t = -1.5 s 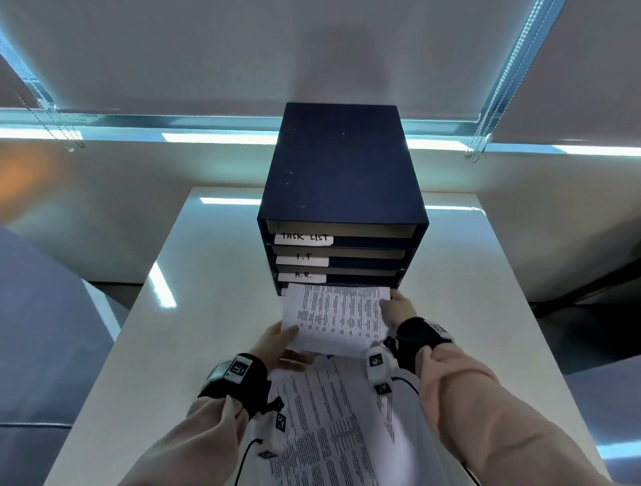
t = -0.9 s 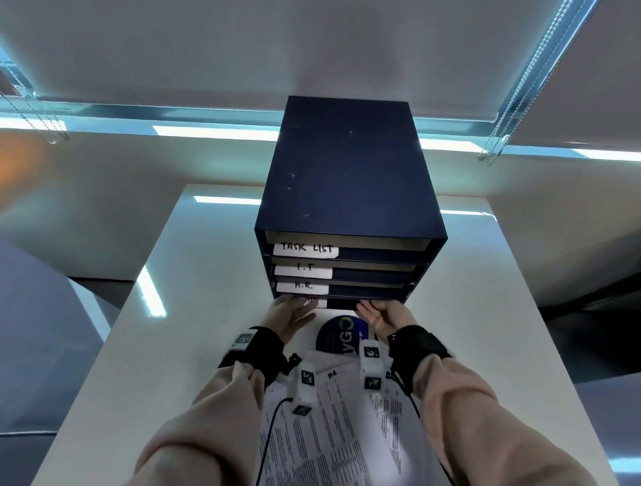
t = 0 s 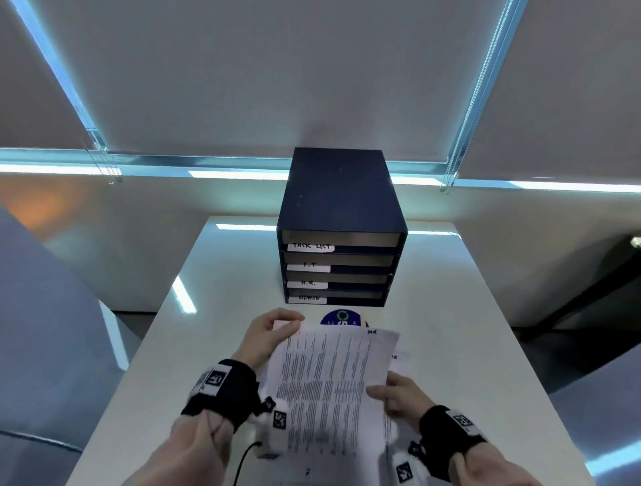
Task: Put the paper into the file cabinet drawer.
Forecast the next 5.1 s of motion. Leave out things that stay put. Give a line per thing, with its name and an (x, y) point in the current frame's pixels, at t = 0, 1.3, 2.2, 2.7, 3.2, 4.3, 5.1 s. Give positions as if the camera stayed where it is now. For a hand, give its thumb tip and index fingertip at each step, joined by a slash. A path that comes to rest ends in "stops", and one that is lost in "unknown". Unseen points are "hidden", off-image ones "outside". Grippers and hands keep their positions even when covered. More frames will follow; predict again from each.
printed sheet marked HR: (327, 401) (334, 323) hidden hidden hidden hidden hidden
printed sheet marked Task List: (400, 363) (400, 363) (353, 337) (370, 368) (367, 388) (359, 205) hidden
printed sheet marked IT: hidden hidden hidden hidden hidden (343, 383) (340, 423)
left hand: (298, 326)/(301, 323) (305, 332)/(307, 329) (322, 342)/(325, 331) (323, 314)/(322, 316) (287, 295)/(301, 292) (305, 270)/(308, 267) (290, 379)/(285, 366)
right hand: (366, 394)/(369, 382) (376, 304)/(372, 298) (383, 331)/(375, 329) (389, 370)/(392, 359) (385, 375)/(376, 362) (384, 277)/(383, 276) (386, 401)/(384, 393)

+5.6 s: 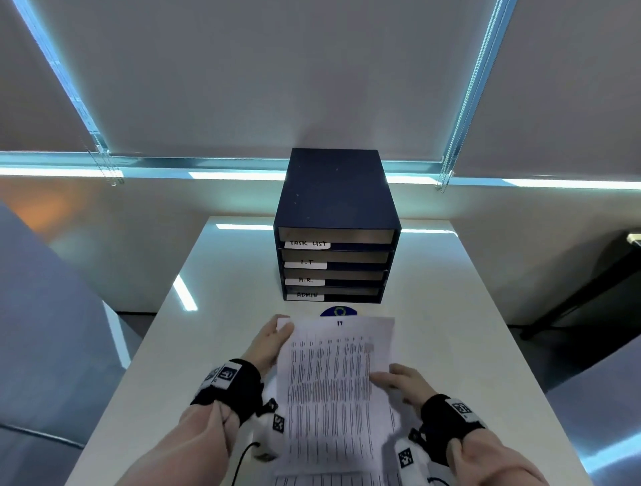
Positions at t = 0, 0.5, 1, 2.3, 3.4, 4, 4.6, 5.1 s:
printed sheet marked IT: (333, 393) (334, 387) (339, 332) hidden hidden hidden hidden hidden
printed sheet marked Admin: (325, 480) (325, 480) (325, 480) (348, 394) (338, 367) (336, 379) (335, 309) hidden
left hand: (292, 324)/(296, 326) (284, 306)/(289, 313) (292, 292)/(293, 301) (307, 344)/(305, 335) (296, 300)/(304, 297) (286, 321)/(283, 323) (305, 324)/(309, 326) (310, 292)/(309, 289)
right hand: (371, 377)/(377, 374) (375, 376)/(369, 365) (382, 336)/(379, 326) (387, 358)/(381, 356) (384, 365)/(378, 355) (388, 389)/(381, 382) (377, 312)/(373, 307) (362, 297)/(359, 289)

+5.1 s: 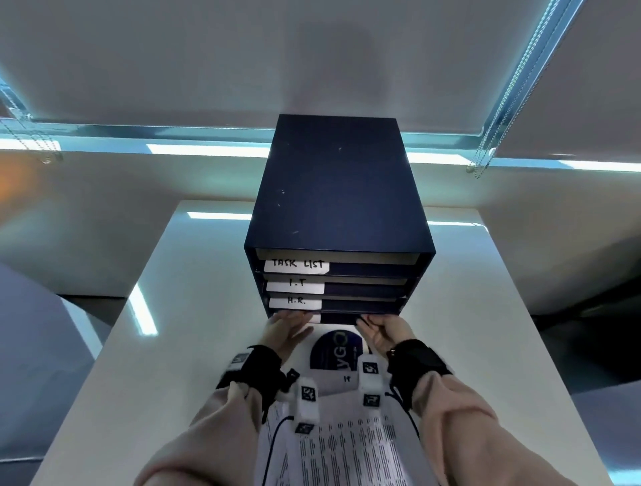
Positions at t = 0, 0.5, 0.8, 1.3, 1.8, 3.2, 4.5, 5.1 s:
printed sheet marked HR: (349, 449) (349, 449) (356, 444) (341, 410) (334, 402) hidden hidden hidden
printed sheet marked Task List: hidden hidden hidden hidden hidden (343, 452) (332, 456) (339, 326)
left hand: (301, 317)/(301, 313) (312, 435)/(314, 404) (306, 456)/(302, 441) (295, 369)/(300, 362) (264, 345)/(280, 341) (305, 310)/(300, 295) (269, 343)/(256, 337) (285, 335)/(295, 328)
right hand: (368, 321)/(366, 310) (419, 411)/(410, 402) (421, 458)/(413, 434) (405, 457)/(399, 438) (407, 463)/(393, 436) (368, 304)/(370, 291) (397, 481)/(383, 450) (406, 329)/(395, 306)

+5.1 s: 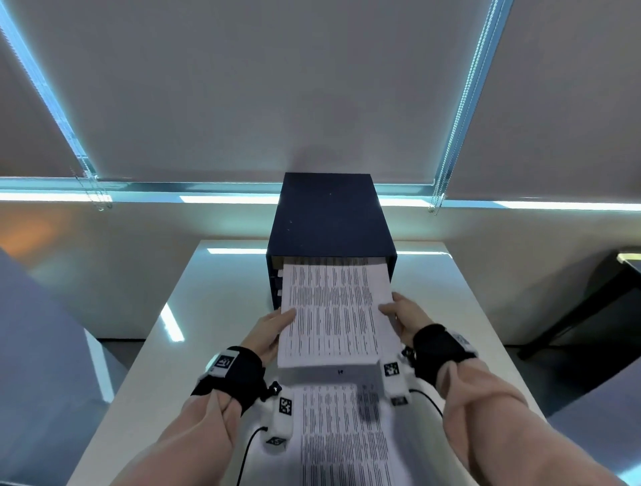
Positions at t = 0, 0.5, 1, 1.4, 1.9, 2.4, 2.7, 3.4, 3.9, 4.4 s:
printed sheet marked Task List: (334, 311) (332, 279) hidden hidden hidden hidden hidden hidden hidden hidden
printed sheet marked IT: (340, 433) (340, 433) (340, 433) (342, 436) (323, 411) (326, 409) (328, 394) (329, 314) hidden hidden
left hand: (295, 313)/(302, 313) (297, 283)/(300, 283) (302, 333)/(306, 333) (312, 383)/(310, 373) (284, 327)/(288, 323) (277, 327)/(289, 327) (278, 317)/(287, 317) (292, 326)/(293, 325) (307, 327)/(308, 322) (310, 419)/(315, 398)
right hand: (380, 310)/(373, 297) (368, 288)/(366, 283) (356, 318)/(346, 316) (385, 410)/(385, 395) (376, 396)/(375, 388) (382, 390)/(398, 389) (379, 389)/(374, 378) (364, 308)/(365, 303) (357, 297)/(351, 292) (391, 411)/(381, 399)

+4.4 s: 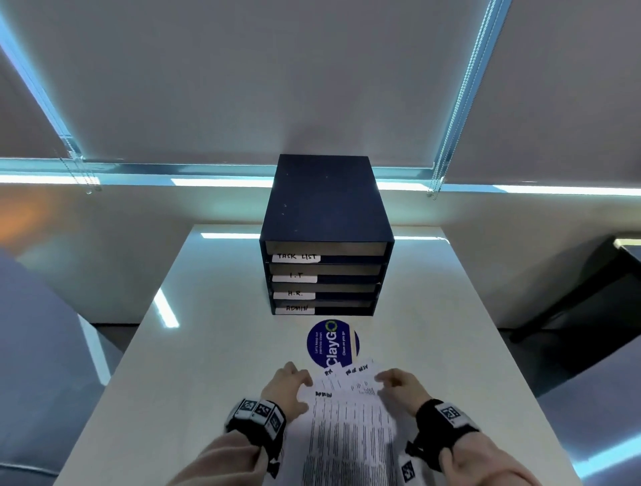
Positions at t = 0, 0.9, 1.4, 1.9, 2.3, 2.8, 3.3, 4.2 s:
printed sheet marked Admin: (343, 441) (334, 386) (332, 405) (329, 348) (323, 324) hidden hidden hidden
printed sheet marked HR: (324, 376) (324, 376) (324, 376) (324, 376) (324, 376) (324, 376) (319, 416) (326, 384)
left hand: (305, 404)/(310, 383) (275, 301)/(290, 305) (280, 340)/(270, 342) (293, 361)/(296, 361) (287, 334)/(293, 333) (309, 362)/(303, 358) (312, 346)/(312, 347) (273, 353)/(283, 356)
right hand: (386, 395)/(376, 384) (377, 380)/(367, 366) (371, 422)/(380, 395) (362, 353)/(374, 336) (354, 332)/(367, 332) (351, 320)/(345, 317) (353, 395)/(359, 394) (368, 366)/(366, 363)

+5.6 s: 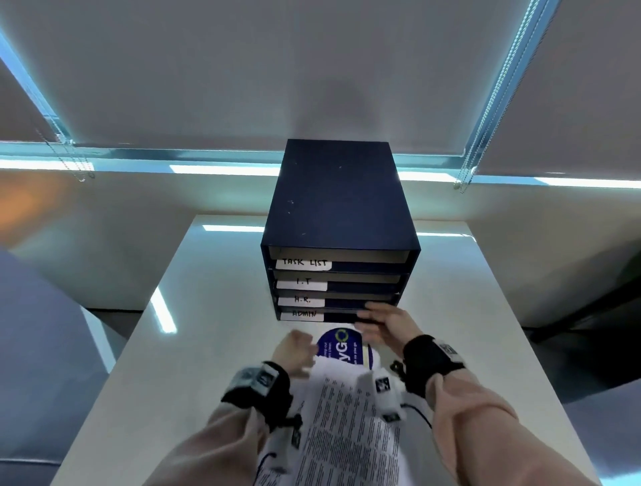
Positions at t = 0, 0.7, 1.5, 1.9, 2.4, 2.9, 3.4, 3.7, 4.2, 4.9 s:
printed sheet marked Task List: (346, 431) (339, 454) (327, 419) (324, 440) (336, 322) (336, 290) hidden hidden hidden hidden
printed sheet marked IT: hidden hidden (333, 417) (333, 417) (333, 417) (333, 417) (333, 417) (333, 417) (336, 422) (333, 368)
left hand: (318, 349)/(314, 345) (299, 399)/(290, 405) (270, 367)/(284, 366) (269, 394)/(282, 393) (282, 274)/(293, 278) (291, 301)/(295, 301) (293, 265)/(299, 258) (286, 389)/(281, 382) (291, 389)/(276, 378) (257, 356)/(274, 369)
right hand: (373, 318)/(364, 310) (410, 401)/(405, 386) (381, 400)/(375, 389) (372, 422)/(375, 408) (391, 323)/(384, 315) (387, 302)/(389, 297) (373, 264)/(367, 254) (390, 388)/(392, 384) (392, 374)/(409, 368) (385, 394)/(380, 377)

